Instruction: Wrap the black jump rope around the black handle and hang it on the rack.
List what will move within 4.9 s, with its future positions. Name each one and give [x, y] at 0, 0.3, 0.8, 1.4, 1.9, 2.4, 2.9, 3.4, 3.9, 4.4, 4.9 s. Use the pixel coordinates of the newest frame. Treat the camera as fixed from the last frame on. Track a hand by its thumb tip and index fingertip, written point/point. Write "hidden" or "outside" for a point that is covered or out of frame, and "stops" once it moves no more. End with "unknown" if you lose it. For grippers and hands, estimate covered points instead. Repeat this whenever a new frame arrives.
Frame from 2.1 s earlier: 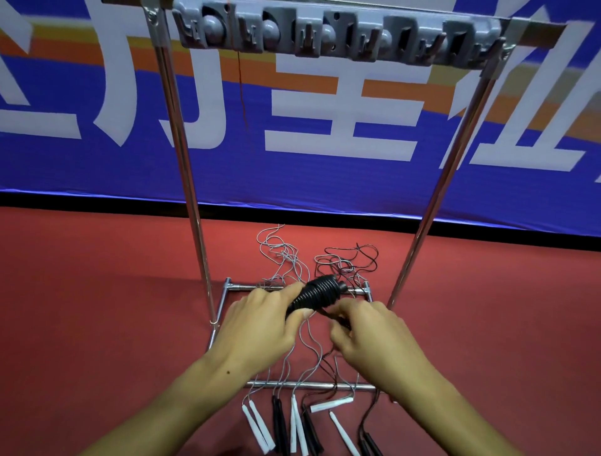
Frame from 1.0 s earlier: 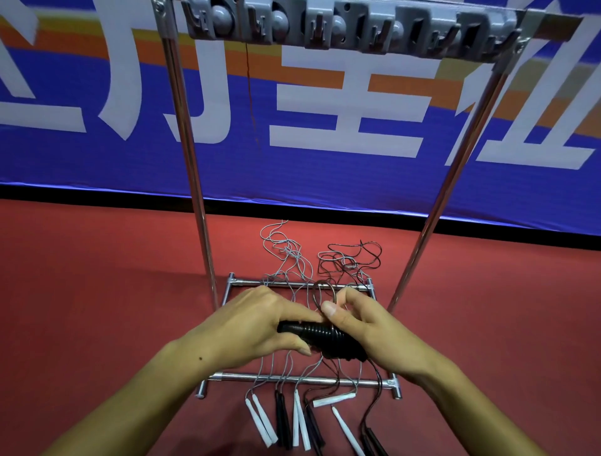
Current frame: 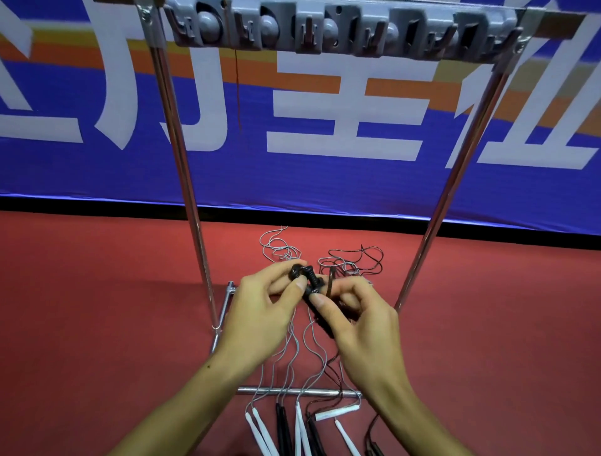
black jump rope: [316, 297] [322, 294] [314, 292] [329, 317] [343, 330] [336, 334] [347, 338] [336, 331] [318, 305] [320, 324] [323, 298]
left hand: [302, 279]/[309, 267] [302, 276]/[306, 265] [307, 281]/[313, 259] [314, 288]/[318, 263] [318, 294]/[333, 270] [318, 291]/[322, 275] [343, 318]/[329, 280] [333, 309]/[320, 287] [321, 299]/[323, 284] [326, 332]/[326, 314] [343, 301]/[339, 283]
right hand: [313, 296]/[329, 292] [324, 289]/[324, 273] [319, 281]/[314, 265] [325, 288]/[323, 277] [333, 288]/[335, 270] [328, 286]/[330, 276] [337, 285]/[345, 282] [337, 290]/[347, 291] [340, 292]/[336, 288] [334, 321]/[338, 329] [345, 285]/[330, 302]

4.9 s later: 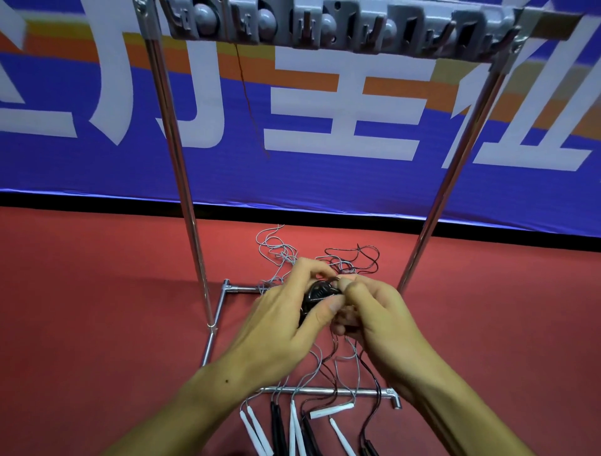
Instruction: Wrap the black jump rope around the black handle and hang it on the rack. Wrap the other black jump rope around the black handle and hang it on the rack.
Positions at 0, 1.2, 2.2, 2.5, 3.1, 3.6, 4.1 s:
black jump rope: [317, 295] [318, 311] [197, 146] [181, 101] [192, 95] [190, 101] [190, 101]
left hand: [338, 298]/[334, 280] [331, 267]/[336, 271] [164, 46]/[168, 65] outside/[157, 15] [130, 13]/[148, 26] [295, 223]/[307, 230] [352, 402]/[362, 412]
right hand: [340, 283]/[325, 299] [342, 251]/[331, 259] [193, 55]/[191, 72] [173, 1]/[163, 21] [193, 36]/[189, 38] [349, 216]/[342, 217] [406, 396]/[401, 397]

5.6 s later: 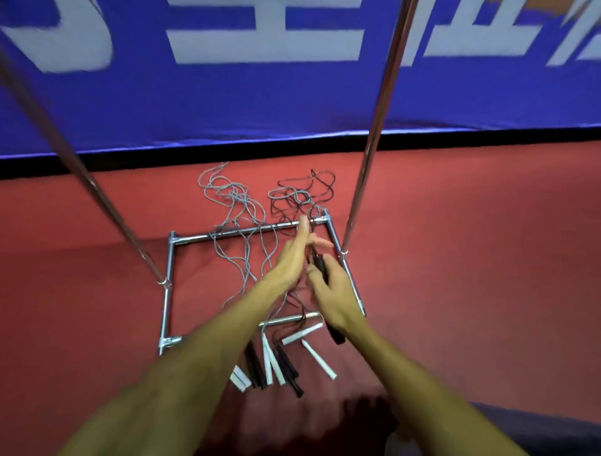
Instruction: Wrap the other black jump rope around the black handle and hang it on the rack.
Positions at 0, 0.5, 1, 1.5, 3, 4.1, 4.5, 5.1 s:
black jump rope: [329, 299] [525, 235] [323, 290] [285, 289] [336, 227] [241, 303] [355, 249] [210, 344]
left hand: [310, 215]/[331, 248] [181, 72]/[205, 108] [241, 229]/[226, 243] [252, 267]/[215, 270] [208, 283]/[196, 300] [230, 264]/[213, 279] [208, 255]/[205, 280] [242, 236]/[217, 272]
right hand: [309, 267]/[307, 269] [390, 104]/[396, 133] [285, 241]/[264, 196] [283, 193]/[289, 221] [374, 142]/[364, 164] [280, 194]/[286, 216] [327, 186]/[330, 200] [238, 253]/[240, 249]

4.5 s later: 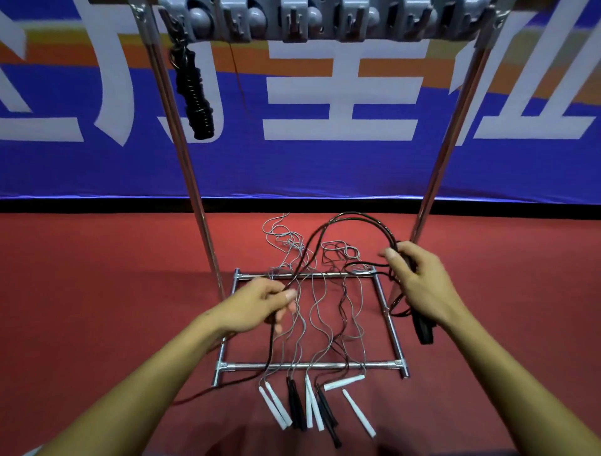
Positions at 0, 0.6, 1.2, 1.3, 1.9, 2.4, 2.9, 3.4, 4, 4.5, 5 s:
black jump rope: [416, 299] [362, 330] [399, 305] [390, 312] [342, 334] [330, 299] [326, 284] [329, 250] [319, 268] [346, 319] [355, 280]
left hand: [295, 293]/[289, 312] [325, 282]/[304, 306] [249, 266]/[254, 279] [250, 258]/[252, 272] [324, 285]/[316, 299] [311, 283]/[307, 281] [292, 270]/[296, 265] [295, 247]/[297, 241] [291, 265]/[295, 255] [311, 294]/[318, 284] [305, 268]/[318, 259]
right hand: [387, 253]/[388, 263] [320, 295]/[320, 292] [363, 277]/[374, 241] [351, 283]/[360, 260] [295, 338]/[316, 285] [311, 310]/[324, 303] [322, 303]/[322, 279] [287, 322]/[291, 289] [329, 282]/[328, 274] [348, 291]/[348, 286] [334, 273]/[329, 272]

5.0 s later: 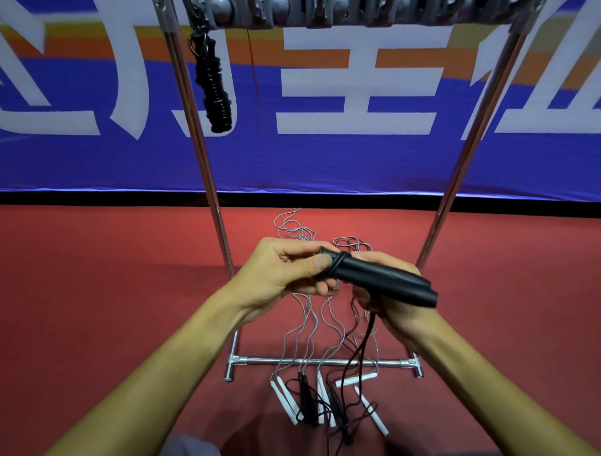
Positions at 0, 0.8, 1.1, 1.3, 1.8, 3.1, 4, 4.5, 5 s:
black jump rope: [377, 277] [375, 267] [379, 269] [379, 272] [372, 271] [354, 269] [372, 330] [387, 308] [386, 284]
left hand: [326, 264]/[340, 255] [329, 260]/[338, 255] [341, 270]/[332, 258] [343, 269]/[347, 248] [335, 270]/[342, 250] [328, 269]/[332, 254] [340, 309]/[350, 298] [337, 292]/[354, 272] [342, 275]/[353, 251]
right hand: [354, 269]/[350, 268] [355, 256]/[348, 272] [359, 257]/[351, 282] [359, 260]/[350, 282] [353, 258]/[342, 275] [357, 296]/[357, 306] [365, 312]/[376, 305] [363, 273]/[366, 279] [365, 261]/[353, 277]

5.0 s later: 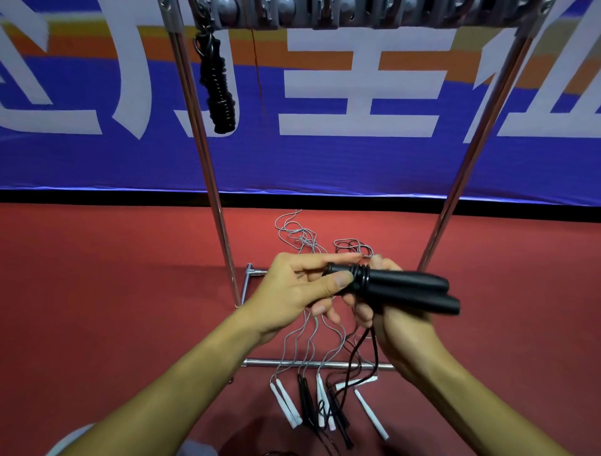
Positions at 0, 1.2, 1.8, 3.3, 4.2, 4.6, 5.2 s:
black jump rope: [391, 288] [354, 248] [363, 264] [384, 329] [373, 269] [378, 266] [388, 271]
left hand: [346, 279]/[357, 254] [322, 253]/[326, 236] [341, 263]/[345, 242] [339, 303]/[355, 293] [327, 259]/[340, 252] [335, 263]/[336, 253] [340, 265]/[332, 254]
right hand: [369, 265]/[356, 281] [355, 284]/[349, 294] [369, 287]/[369, 311] [369, 298]/[374, 302] [359, 287]/[355, 269] [366, 264]/[359, 272] [368, 271]/[365, 255]

